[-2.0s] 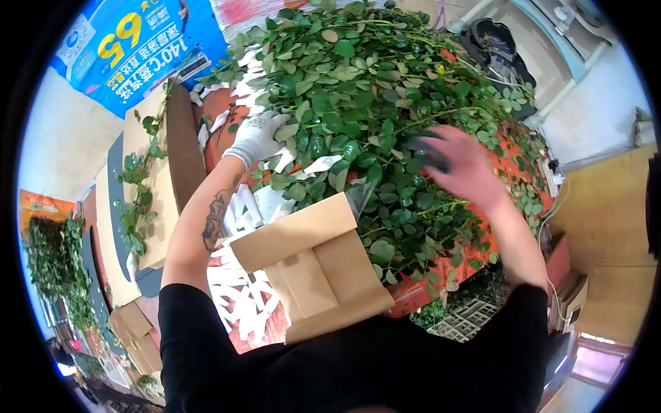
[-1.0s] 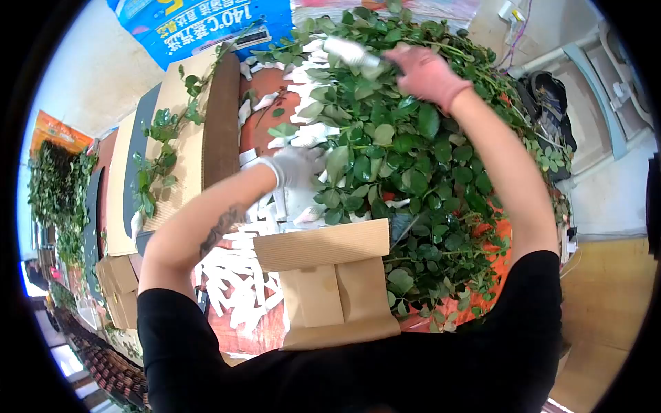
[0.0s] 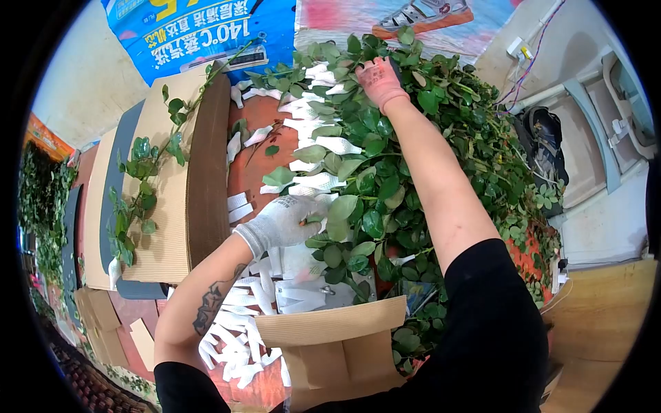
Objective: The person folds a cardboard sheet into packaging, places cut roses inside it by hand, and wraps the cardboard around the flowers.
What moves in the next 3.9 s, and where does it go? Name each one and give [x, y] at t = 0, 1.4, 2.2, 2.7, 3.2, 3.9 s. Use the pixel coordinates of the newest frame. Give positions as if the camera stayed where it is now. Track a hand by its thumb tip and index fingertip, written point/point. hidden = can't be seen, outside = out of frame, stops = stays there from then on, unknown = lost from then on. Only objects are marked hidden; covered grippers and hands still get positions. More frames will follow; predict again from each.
bunch of leafy pink roses: hidden [431, 144] [436, 130] [623, 131] [615, 192] [604, 182]
long-stemmed rose with white bud sleeve: [330, 215] [258, 154] [247, 160] [213, 102] [243, 42] hidden
left hand: [316, 227]/[323, 214] [235, 158]/[239, 150] [224, 170]/[234, 160] [168, 128]/[180, 104] [174, 71]/[190, 48] [366, 193]/[368, 161]
right hand: [366, 77]/[363, 71] [407, 175]/[416, 145] [426, 116]/[422, 87] [634, 146]/[636, 144] [613, 198]/[626, 193] [605, 198]/[624, 184]

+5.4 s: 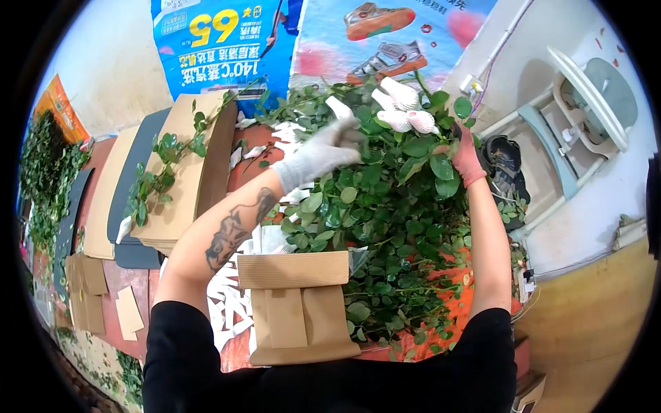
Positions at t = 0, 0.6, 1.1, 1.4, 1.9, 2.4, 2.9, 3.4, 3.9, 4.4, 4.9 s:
folded corrugated cardboard wrapper: [297, 308] [297, 308] [297, 308] [297, 308] [297, 308] [297, 308] [302, 307] [311, 307] [307, 329] [298, 311] [294, 317]
bunch of leafy pink roses: [423, 134] [432, 157] [437, 159] [565, 165] [619, 270] [621, 271] [318, 327] [312, 312] [317, 315] [334, 325] [303, 324]
white mesh bud sleeve: hidden hidden hidden hidden hidden hidden hidden hidden hidden [276, 326] [271, 344]
left hand: [356, 154]/[355, 125] [404, 157]/[412, 145] [349, 161]/[352, 153] [311, 175]/[313, 161] [284, 181]/[293, 169] [288, 323]/[304, 289] [296, 376]/[284, 361] [302, 373]/[290, 360] [298, 381]/[296, 356] [291, 375]/[290, 360] [277, 380]/[282, 358]
right hand: [429, 145]/[438, 123] [430, 180]/[456, 134] [441, 174]/[468, 139] [575, 181]/[572, 170] [639, 287]/[643, 270] [605, 287]/[625, 265] [343, 326]/[335, 311] [333, 319]/[322, 299] [337, 321]/[327, 301] [351, 329]/[339, 301] [311, 353]/[297, 330]

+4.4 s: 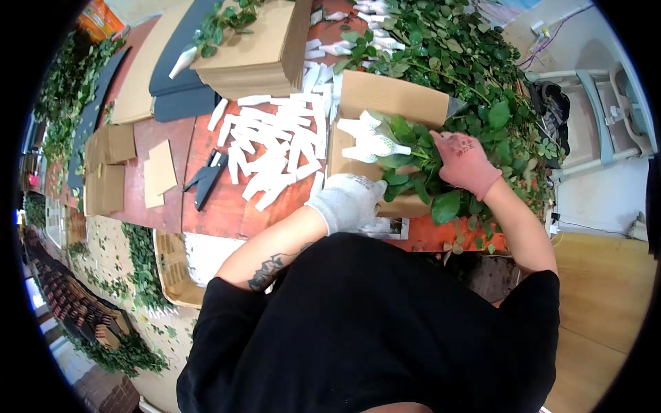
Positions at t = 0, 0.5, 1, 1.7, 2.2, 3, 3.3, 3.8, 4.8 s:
bunch of leafy pink roses: [423, 157] [401, 144] [403, 144] [404, 150] [408, 151] [404, 147] [404, 149] [407, 149] [406, 157]
white mesh bud sleeve: [359, 155] [361, 165] [362, 178] [357, 181] [324, 157] hidden hidden hidden hidden
left hand: [376, 206]/[374, 191] [371, 201]/[374, 179] [359, 147]/[365, 132] [348, 182]/[344, 174] [322, 170]/[328, 153] [375, 206]/[374, 181] [369, 174]/[367, 162] [323, 160]/[324, 151] [381, 205]/[372, 176]
right hand: [443, 161]/[432, 133] [405, 178]/[393, 150] [388, 183]/[378, 162] [390, 187]/[375, 170] [392, 181]/[378, 173] [391, 176]/[384, 159] [391, 178]/[382, 161] [393, 169]/[386, 161] [417, 146]/[409, 137]

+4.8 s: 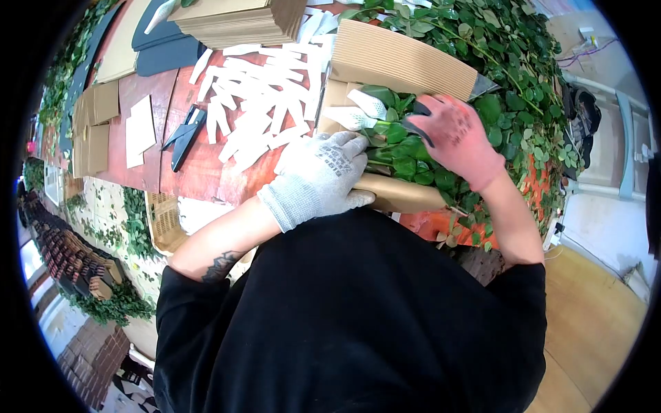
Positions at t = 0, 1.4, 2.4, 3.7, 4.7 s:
left hand: [365, 195]/[362, 156] [365, 196]/[358, 158] [356, 161]/[355, 139] [381, 174]/[370, 137] [346, 104]/[346, 98]
right hand: [425, 128]/[418, 115] [387, 131]/[385, 115] [384, 140]/[377, 115] [387, 122]/[378, 100] [399, 122]/[387, 102]

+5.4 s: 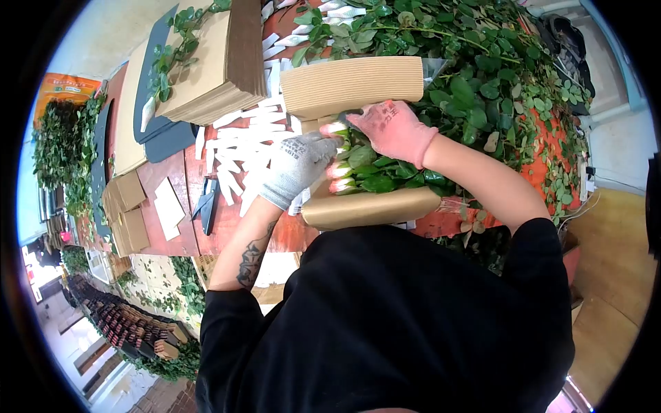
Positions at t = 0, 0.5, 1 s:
bunch of leafy pink roses: [390, 160] [393, 157] [413, 140]
left hand: [330, 156]/[339, 144] [354, 170]/[343, 135] [363, 174]/[345, 130]
right hand: [373, 130]/[355, 118] [368, 127]/[355, 111] [391, 29]/[387, 26]

